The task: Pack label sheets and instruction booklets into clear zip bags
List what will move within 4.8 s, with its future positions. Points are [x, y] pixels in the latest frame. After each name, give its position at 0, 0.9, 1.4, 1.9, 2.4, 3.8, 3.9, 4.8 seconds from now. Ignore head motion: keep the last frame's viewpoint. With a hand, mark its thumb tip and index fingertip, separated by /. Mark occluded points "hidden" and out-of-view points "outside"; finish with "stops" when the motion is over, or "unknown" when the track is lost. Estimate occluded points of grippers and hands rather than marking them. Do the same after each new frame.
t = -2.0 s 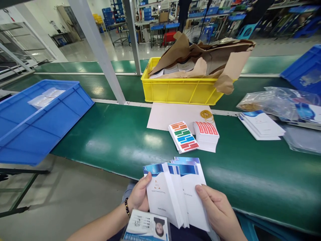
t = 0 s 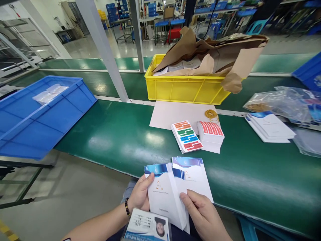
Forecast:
left hand: [154, 173]/[161, 175] [154, 172]/[163, 174] [153, 172]/[163, 173] [153, 172]/[157, 172] [153, 172]/[160, 171] [154, 171]/[155, 173] [153, 170]/[155, 173] [152, 169]/[155, 168]
right hand: [181, 193]/[186, 210] [184, 188]/[188, 207] [184, 187]/[179, 191] [196, 185]/[195, 169] [180, 191]/[179, 205] [178, 194]/[180, 208] [178, 191]/[183, 207] [183, 184]/[178, 175]

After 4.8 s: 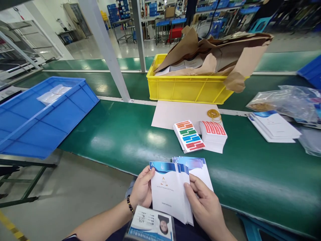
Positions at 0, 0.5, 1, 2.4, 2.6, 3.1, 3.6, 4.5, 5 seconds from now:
stack of white and blue instruction booklets: [169, 189] [168, 189] [168, 189] [170, 189] [172, 190] [188, 182] [167, 201] [186, 173] [185, 163]
left hand: [154, 168]/[157, 168] [155, 167]/[155, 172] [154, 167]/[156, 169] [154, 167]/[158, 171] [155, 168]/[160, 170] [156, 181]/[164, 196] [167, 202]/[177, 194] [178, 180]/[171, 143] [176, 164]/[173, 142]
right hand: [186, 184]/[181, 175] [184, 189]/[174, 186] [180, 186]/[184, 202] [180, 188]/[180, 202] [183, 190]/[183, 203] [201, 182]/[208, 168] [178, 201]/[183, 175] [199, 192]/[209, 152] [202, 162]/[200, 146]

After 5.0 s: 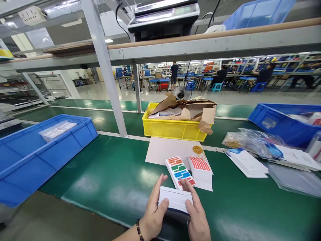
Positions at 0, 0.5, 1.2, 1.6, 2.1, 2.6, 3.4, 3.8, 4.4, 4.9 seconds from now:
stack of white and blue instruction booklets: [175, 201] [174, 202] [154, 162] stops
stack of multicolored label sheets: [180, 172] [180, 172] [180, 172] [182, 174] [175, 206] [161, 226] [172, 217] [172, 212] [173, 214] [173, 210]
right hand: [189, 198]/[186, 181] [177, 214]/[175, 196] [192, 192]/[187, 175] [174, 171]/[170, 156] [169, 191]/[175, 183] [175, 224]/[173, 206] [183, 230]/[192, 197] [185, 234]/[190, 195] [187, 224]/[188, 190] [180, 224]/[185, 190]

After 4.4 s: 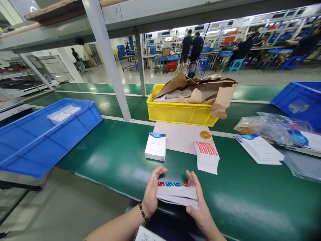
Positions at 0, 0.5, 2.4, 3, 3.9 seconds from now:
stack of multicolored label sheets: [177, 193] [177, 190] [182, 152] stops
stack of red label sheets: [207, 153] [207, 153] [209, 160] [214, 187] [216, 193]
left hand: [155, 175]/[161, 167] [156, 173]/[166, 171] [219, 217]/[224, 208] [208, 193]/[203, 179] [207, 195]/[208, 183]
right hand: [190, 204]/[193, 174] [183, 203]/[190, 173] [204, 166]/[209, 148] [221, 194]/[214, 180] [225, 208]/[229, 193]

